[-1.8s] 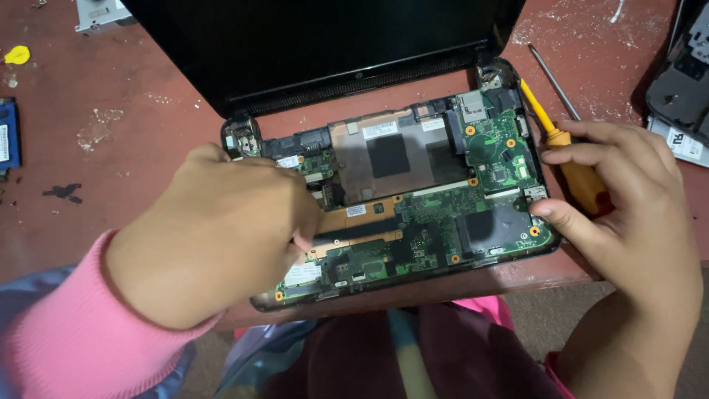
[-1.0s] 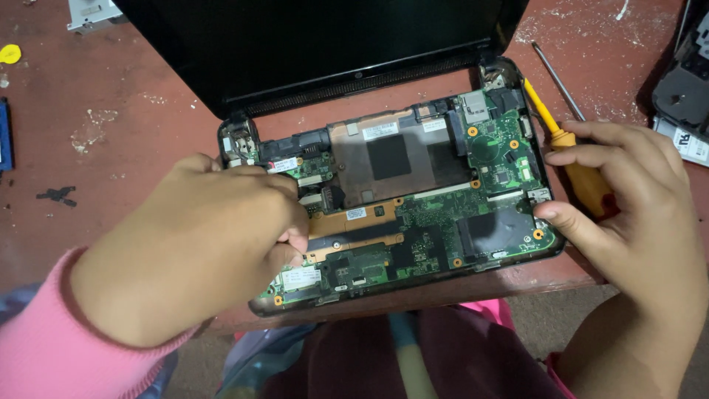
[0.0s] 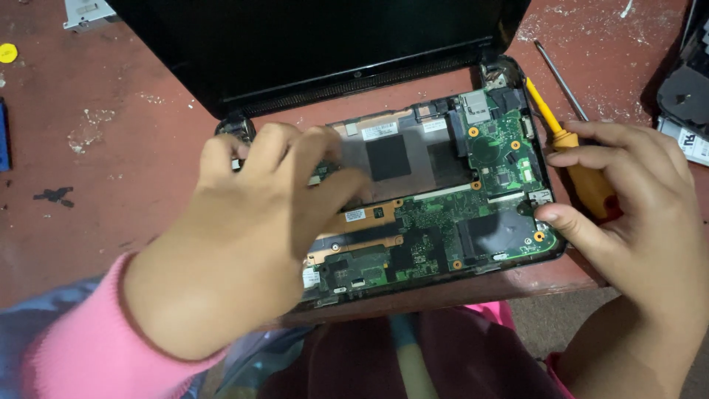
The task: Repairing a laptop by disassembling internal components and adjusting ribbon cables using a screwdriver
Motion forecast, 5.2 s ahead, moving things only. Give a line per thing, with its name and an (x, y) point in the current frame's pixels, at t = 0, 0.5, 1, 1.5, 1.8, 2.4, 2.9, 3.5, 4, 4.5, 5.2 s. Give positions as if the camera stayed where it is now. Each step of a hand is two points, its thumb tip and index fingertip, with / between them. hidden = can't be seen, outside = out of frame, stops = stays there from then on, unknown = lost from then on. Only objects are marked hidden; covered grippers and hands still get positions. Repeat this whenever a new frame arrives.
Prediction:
left hand: (266, 235)/(349, 188) (274, 238)/(363, 192) (266, 232)/(339, 226) (330, 313)/(285, 279) (324, 312)/(287, 280) (302, 317)/(289, 283) (302, 324)/(270, 281) (274, 327)/(261, 299) (270, 322)/(222, 290) (260, 318)/(210, 288) (264, 315)/(216, 283)
right hand: (534, 210)/(556, 158) (537, 209)/(558, 159) (543, 208)/(562, 163) (543, 206)/(558, 164) (545, 200)/(556, 162) (559, 200)/(568, 159) (558, 196)/(565, 153) (395, 277)/(383, 243) (223, 254)/(212, 242) (226, 269)/(231, 253) (258, 261)/(255, 251)

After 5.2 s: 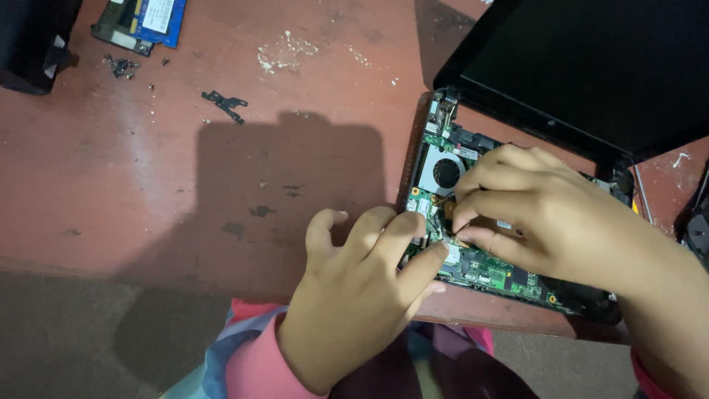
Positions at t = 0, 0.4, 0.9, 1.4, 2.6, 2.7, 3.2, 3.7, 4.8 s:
thin black antenna cable: (452, 225) (455, 227) (453, 226) (453, 227) (441, 203) stops
left hand: (437, 287)/(439, 247) (434, 284)/(437, 250) (443, 286)/(443, 244) (430, 266)/(446, 244) (502, 286)/(476, 245) (498, 288)/(476, 246) (516, 298)/(504, 184) (517, 286)/(491, 187) (483, 260)/(459, 164)
right hand: (463, 239)/(457, 230) (461, 238)/(459, 232) (459, 238)/(458, 231) (458, 234)/(457, 229) (676, 297)/(682, 275) (664, 291)/(675, 270) (649, 285)/(665, 266) (644, 288)/(663, 265) (649, 297)/(656, 268)

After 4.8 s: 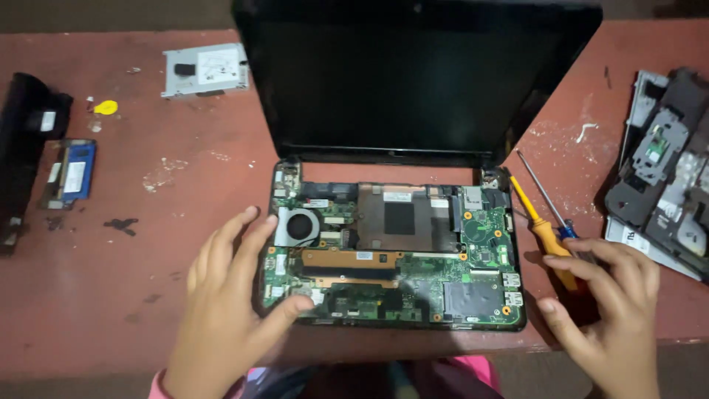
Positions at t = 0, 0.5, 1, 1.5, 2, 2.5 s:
left hand: (313, 299)/(274, 222) (325, 334)/(290, 240) (338, 351)/(292, 258) (289, 280)/(298, 259) (297, 258)/(310, 246) (309, 263)/(287, 241)
right hand: (543, 296)/(549, 262) (487, 323)/(519, 259) (480, 327)/(512, 255) (523, 311)/(548, 244) (538, 248)/(555, 214) (520, 233)/(495, 223)

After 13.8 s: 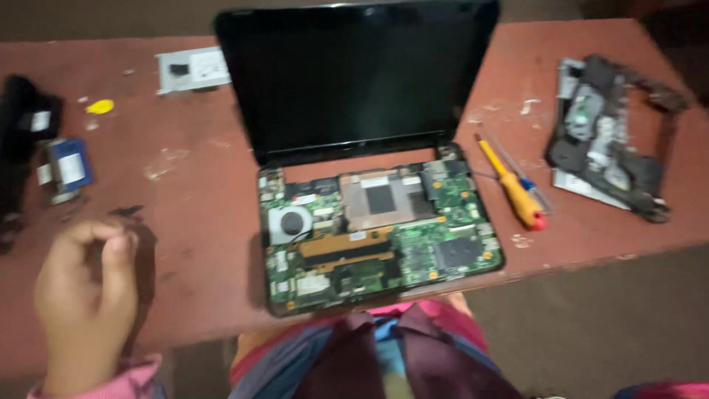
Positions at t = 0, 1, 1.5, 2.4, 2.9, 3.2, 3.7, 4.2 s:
yellow screwdriver with red cap: (512, 184) hidden hidden (451, 303) (473, 229) (458, 195) (334, 217) (280, 231)
open black laptop: (374, 206) (374, 206) (374, 206) (374, 206) (371, 215) (373, 189) (383, 181) (383, 181)
left hand: (115, 242)/(116, 236) (307, 285)/(304, 291) (317, 301)/(307, 302) (329, 310)/(310, 299) (336, 319)/(310, 238) (335, 287)/(306, 215) (290, 283)/(276, 220) (281, 277)/(269, 221)

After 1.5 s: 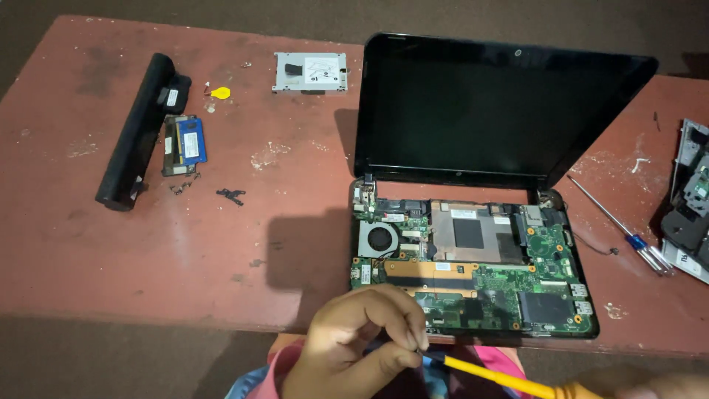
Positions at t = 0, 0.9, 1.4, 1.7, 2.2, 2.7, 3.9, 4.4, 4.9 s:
yellow screwdriver with red cap: hidden (543, 373) (574, 294) (561, 253) (448, 262) (387, 262) (340, 273) (358, 274) (361, 274)
open black laptop: (462, 238) (462, 238) (448, 247) (454, 220) (463, 212) stops
left hand: (421, 349)/(407, 345) (428, 359)/(408, 341) (399, 349)/(389, 261) (405, 316)/(393, 239) (359, 301)/(358, 236) (351, 292)/(351, 235) (349, 302)/(356, 236) (369, 303)/(359, 235) (367, 302)/(361, 236)

